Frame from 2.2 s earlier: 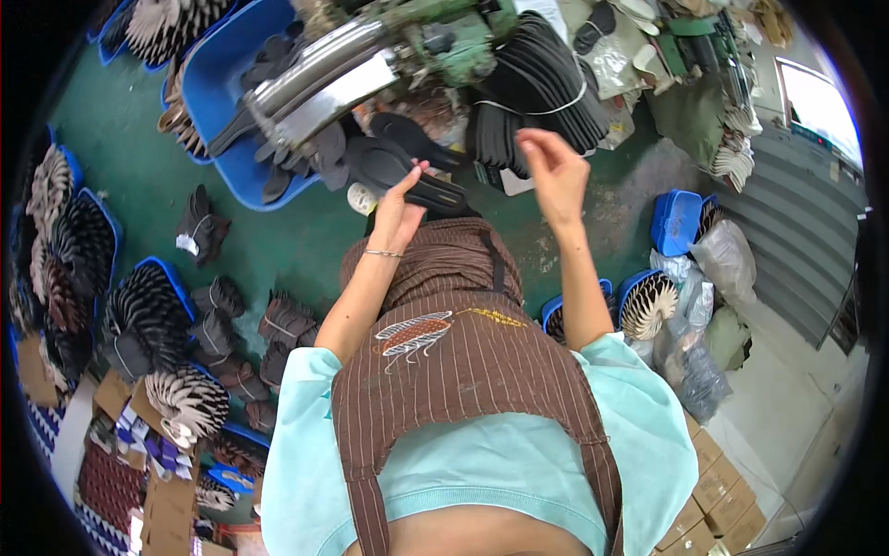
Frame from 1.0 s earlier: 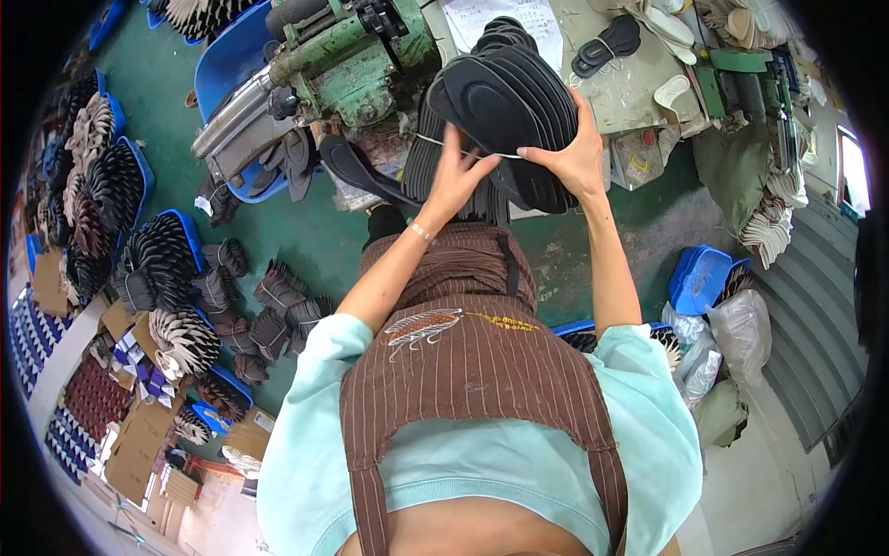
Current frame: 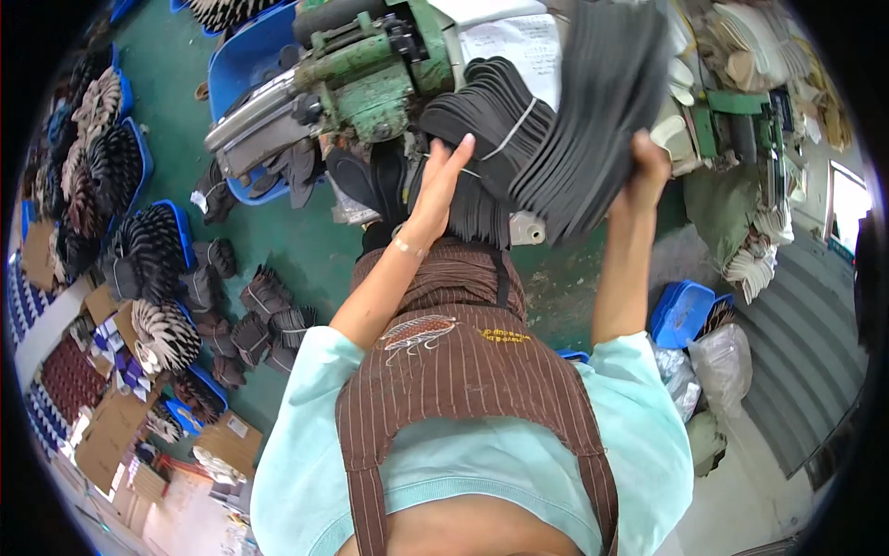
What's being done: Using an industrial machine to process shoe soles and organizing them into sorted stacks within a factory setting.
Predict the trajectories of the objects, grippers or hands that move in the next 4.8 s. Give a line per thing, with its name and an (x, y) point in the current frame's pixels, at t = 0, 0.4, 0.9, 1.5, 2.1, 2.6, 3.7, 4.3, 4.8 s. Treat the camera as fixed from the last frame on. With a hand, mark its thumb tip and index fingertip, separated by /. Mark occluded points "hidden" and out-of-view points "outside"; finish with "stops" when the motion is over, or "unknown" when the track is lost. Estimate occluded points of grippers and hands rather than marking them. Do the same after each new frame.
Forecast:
stack of black insoles: (597, 122) (335, 197) (219, 221) (197, 232) (195, 245) (200, 210) (210, 221) (210, 223) (223, 222)
left hand: (472, 152)/(447, 136) (350, 235)/(332, 169) (237, 247)/(228, 218) (170, 234)/(209, 197) (169, 248)/(209, 195) (221, 223)/(217, 203) (216, 233)/(226, 205) (228, 230)/(228, 205) (233, 223)/(242, 203)
right hand: (632, 138)/(619, 101) (342, 247)/(389, 134) (245, 247)/(251, 201) (297, 155)/(314, 136) (282, 198)/(292, 192) (228, 241)/(241, 212) (278, 162)/(286, 140) (299, 172)/(306, 185) (262, 187)/(271, 183)

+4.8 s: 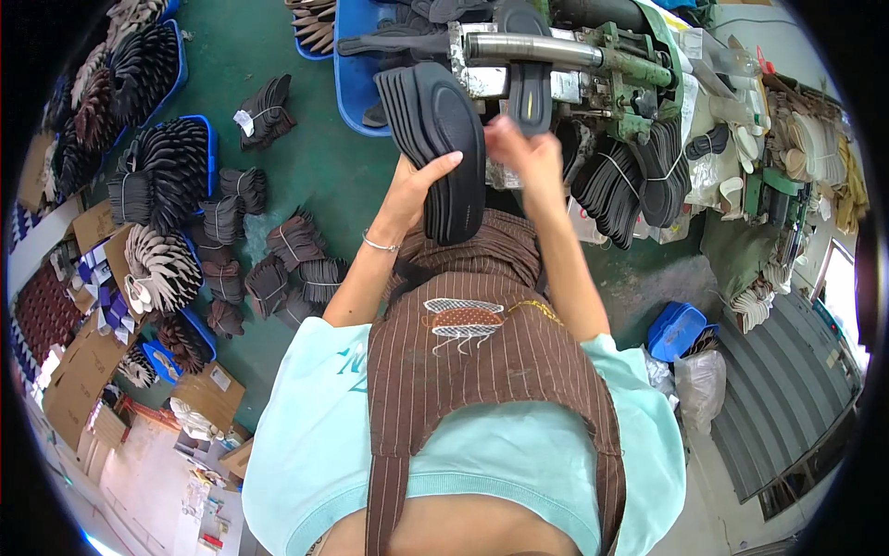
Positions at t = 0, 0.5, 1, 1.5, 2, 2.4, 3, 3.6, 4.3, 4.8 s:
single black insole: hidden hidden hidden hidden hidden hidden (509, 188) (642, 214) (710, 163) (710, 163)
left hand: (456, 153)/(455, 134) (459, 170)/(456, 134) (471, 165)/(476, 141) (465, 138)/(458, 129) (466, 138)/(457, 130) (449, 138)/(460, 119) (459, 230)/(539, 177) (540, 525)/(611, 536) (661, 520)/(696, 539) (169, 523)/outside
right hand: (499, 128)/(498, 127) (528, 139)/(527, 131) (545, 112)/(537, 115) (474, 153)/(478, 150) (471, 173)/(480, 183) (488, 133)/(475, 135) (516, 182)/(526, 198) (645, 229)/(645, 237) (730, 196)/(732, 194) (494, 168)/(493, 153)

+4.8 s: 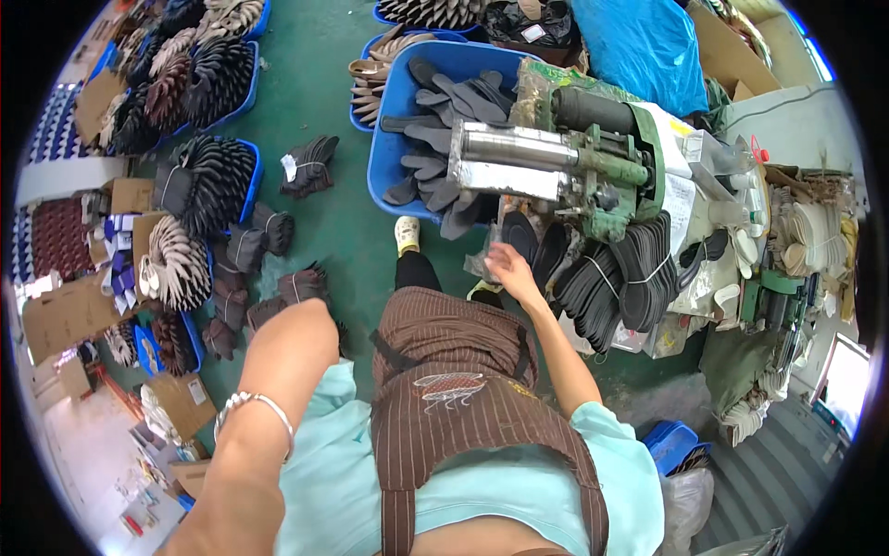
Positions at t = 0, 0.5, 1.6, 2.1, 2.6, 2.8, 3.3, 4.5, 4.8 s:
blue plastic tub of insoles: (444, 132) (444, 132) (442, 134) (432, 124) (355, 141) (312, 189) (328, 361) (369, 376) (369, 376)
left hand: (107, 382)/(93, 425) (292, 94)/(284, 79) (379, 150)/(367, 137) (377, 151)/(379, 150) (270, 219)/(276, 203) (267, 311)/(266, 293) (391, 429)/(386, 419) (394, 394)/(389, 386) (401, 327)/(397, 311)
right hand: (480, 262)/(482, 249) (469, 189)/(491, 193) (454, 227)/(485, 220) (491, 158)/(509, 161) (400, 187)/(395, 155) (369, 216)/(350, 191) (375, 258)/(382, 259) (471, 365)/(472, 354) (624, 315)/(658, 308)

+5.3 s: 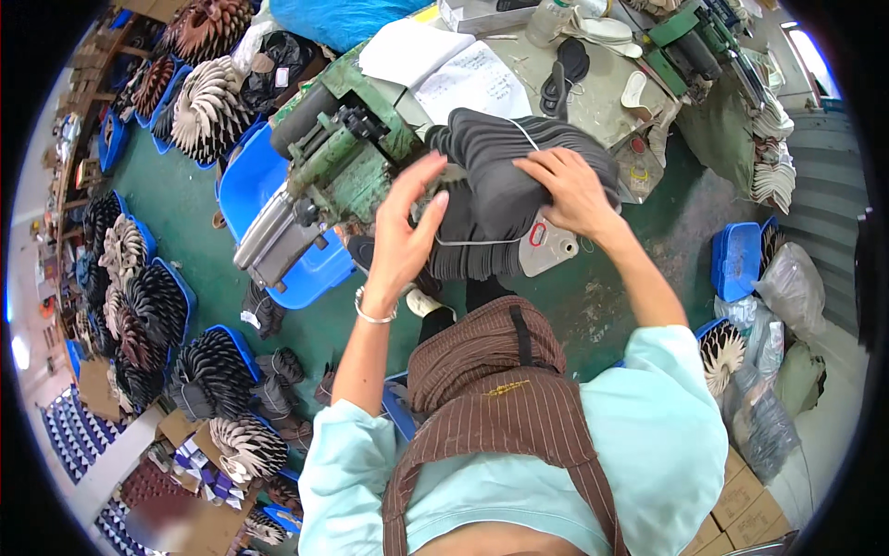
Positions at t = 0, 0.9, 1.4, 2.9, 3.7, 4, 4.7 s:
thick bundle of dark grey insoles: (525, 167) (480, 176) (482, 177) (597, 88) (514, 142) (345, 212) (302, 328)
smaller bundle of dark grey insoles: (472, 239) (472, 239) (472, 239) (518, 157) (442, 164) (433, 198) (433, 198)
left hand: (444, 198)/(442, 163) (486, 215)/(431, 189) (486, 209)/(427, 190) (506, 217)/(502, 162) (485, 173)/(460, 137) (329, 243)/(359, 185) (278, 385)/(287, 334)
right hand: (550, 200)/(524, 164) (472, 193)/(526, 145) (475, 191)/(535, 151) (606, 65)/(655, 102) (530, 120)/(538, 82) (424, 266)/(439, 243) (433, 171)/(425, 158)

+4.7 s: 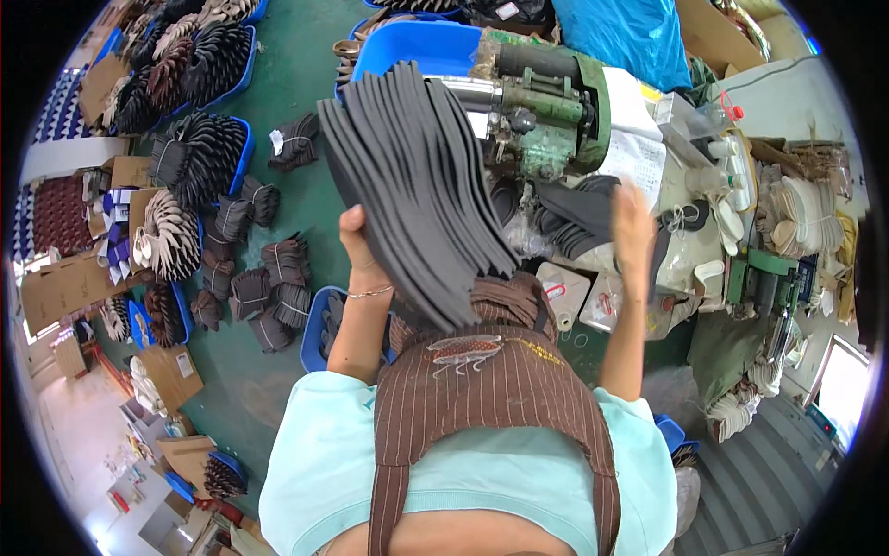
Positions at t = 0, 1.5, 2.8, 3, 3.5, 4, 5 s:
thick bundle of dark grey insoles: (417, 188) (327, 194) (359, 186) (356, 195) (368, 191) (374, 181) (465, 181)
left hand: (350, 209)/(391, 178) (287, 196)/(316, 183) (317, 205)/(348, 183) (316, 214)/(345, 194) (338, 204)/(363, 190) (347, 187)/(371, 176) (454, 232)/(423, 157)
right hand: (611, 196)/(606, 182) (443, 79)/(465, 82) (423, 183)/(424, 172) (413, 194)/(409, 204) (448, 170)/(430, 178) (454, 150)/(446, 167) (482, 206)/(495, 187)

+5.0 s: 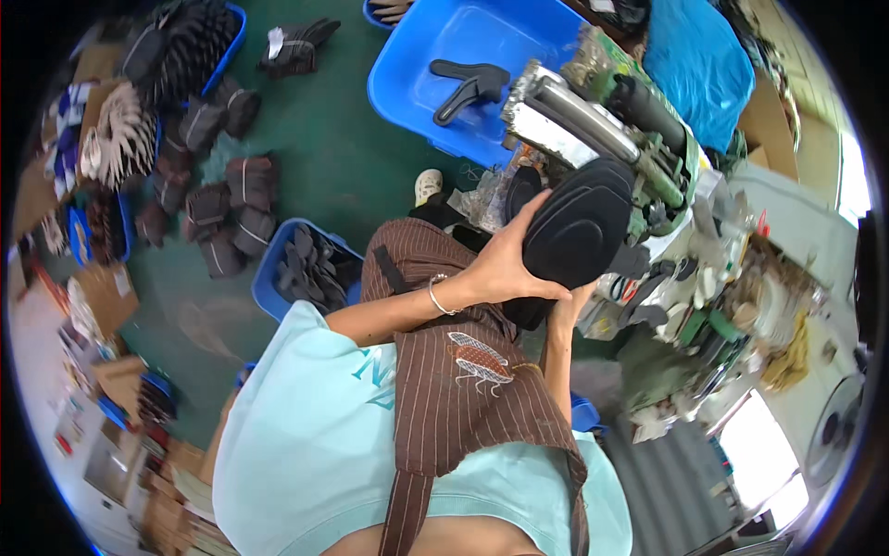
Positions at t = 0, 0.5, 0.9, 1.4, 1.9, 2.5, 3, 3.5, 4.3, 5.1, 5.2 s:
thick bundle of dark grey insoles: (572, 229) (568, 222) (485, 193) (479, 190) (492, 193) (496, 186) (491, 187) (494, 186) (486, 180) (468, 171) (475, 172)
left hand: (564, 296)/(547, 190) (551, 280)/(533, 195) (481, 234)/(478, 191) (472, 211)/(470, 180) (484, 219)/(480, 194) (493, 208)/(484, 184) (492, 208)/(487, 189) (494, 208)/(488, 185) (489, 200)/(486, 178) (460, 171)/(457, 151) (463, 172)/(460, 154)
right hand: (570, 253)/(582, 232) (582, 251)/(583, 232) (542, 206)/(530, 196) (542, 189)/(533, 198) (543, 188)/(521, 195) (552, 179)/(534, 179) (551, 183)/(525, 175) (562, 183)/(541, 177) (527, 193)/(536, 172) (561, 168)/(555, 169) (549, 166)/(534, 174)

